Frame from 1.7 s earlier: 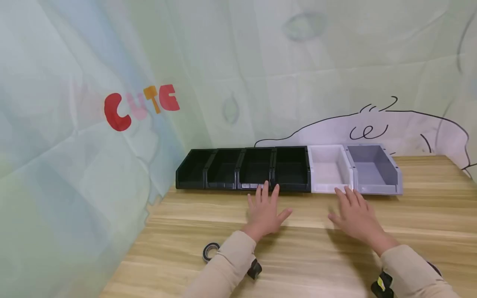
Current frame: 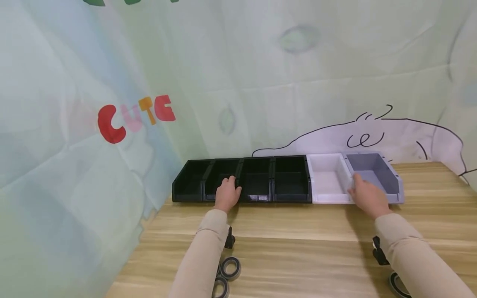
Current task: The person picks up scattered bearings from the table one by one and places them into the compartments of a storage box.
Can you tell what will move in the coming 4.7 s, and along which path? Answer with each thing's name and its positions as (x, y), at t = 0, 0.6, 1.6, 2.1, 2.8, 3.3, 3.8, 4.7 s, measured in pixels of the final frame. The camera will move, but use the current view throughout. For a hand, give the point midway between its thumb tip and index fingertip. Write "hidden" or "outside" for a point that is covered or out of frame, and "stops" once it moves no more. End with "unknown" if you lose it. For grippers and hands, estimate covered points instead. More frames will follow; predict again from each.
six-compartment storage box: (287, 180) (292, 183) (303, 191) (309, 196) stops
left hand: (230, 182) (233, 185) (240, 195) (243, 199) (245, 202) (272, 197) (296, 200) unknown
right hand: (340, 184) (348, 189) (364, 198) (374, 206) (379, 207) (383, 218) (405, 271) (404, 278)

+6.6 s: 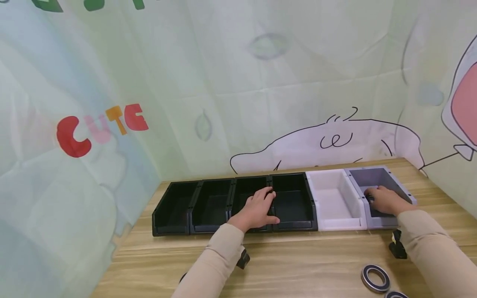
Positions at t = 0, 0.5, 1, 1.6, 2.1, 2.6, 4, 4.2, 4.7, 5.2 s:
black and silver bearing: (376, 278) (376, 278) (376, 278) (371, 276) (368, 275) (360, 269) (330, 197) (327, 197) (326, 201) (329, 204)

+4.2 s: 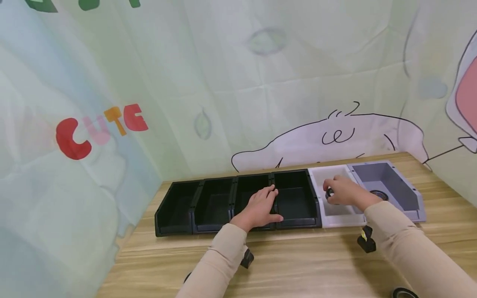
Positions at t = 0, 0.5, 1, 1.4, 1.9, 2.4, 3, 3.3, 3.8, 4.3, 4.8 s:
black and silver bearing: (405, 295) (405, 295) (405, 295) (405, 295) (405, 295) (398, 295) (393, 295) (385, 291) (336, 255) (303, 214) (291, 203)
right hand: (316, 196) (315, 202) (317, 193) (334, 223) (357, 275) (369, 295) (367, 297) (357, 293) (319, 259) (287, 218) (278, 203)

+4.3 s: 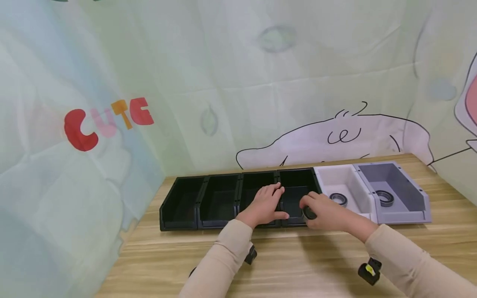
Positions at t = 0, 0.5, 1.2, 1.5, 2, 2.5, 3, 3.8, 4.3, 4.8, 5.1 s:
black and silver bearing: (310, 212) (296, 201) hidden hidden hidden hidden hidden hidden hidden hidden hidden
black and silver bearing: hidden hidden hidden hidden hidden (220, 276) (220, 276) (223, 272) (231, 268) (249, 238) (259, 223)
right hand: (294, 215) (283, 201) (285, 199) (287, 200) (279, 195) (268, 198) (270, 205) (269, 205) unknown

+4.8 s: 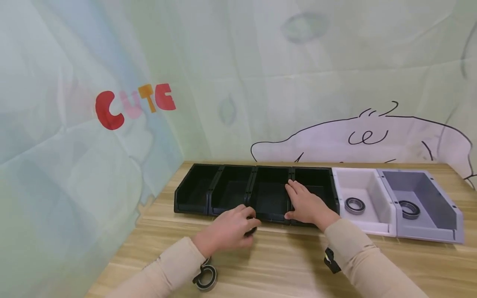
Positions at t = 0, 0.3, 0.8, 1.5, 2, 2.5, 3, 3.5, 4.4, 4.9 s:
black and silver bearing: (250, 228) (262, 216) (276, 196) stops
black and silver bearing: (204, 257) (204, 257) (204, 257) (204, 257) (204, 257) (204, 257) (204, 257) (203, 254) (204, 235) (219, 205)
left hand: (247, 229) (259, 216) (271, 197) (273, 197) (262, 195) (229, 213) (198, 249) (202, 254) (201, 235) (217, 207)

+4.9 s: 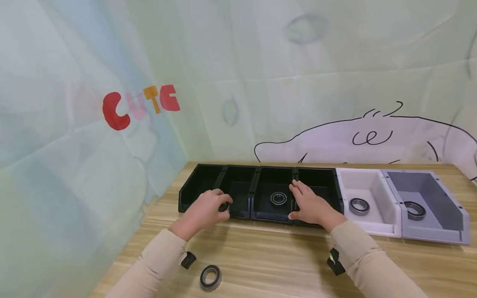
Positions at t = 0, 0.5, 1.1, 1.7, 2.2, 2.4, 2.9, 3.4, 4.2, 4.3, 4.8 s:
black and silver bearing: (223, 205) (239, 192) stops
black and silver bearing: (211, 276) (211, 276) (211, 276) (211, 276) (211, 276) (211, 276) (212, 276) (215, 276) (199, 250) (198, 244) (193, 213)
left hand: (221, 207) (235, 193) (238, 193) (238, 190) (230, 198) (226, 216) (214, 274) (216, 280) (198, 252) (197, 246) (192, 213)

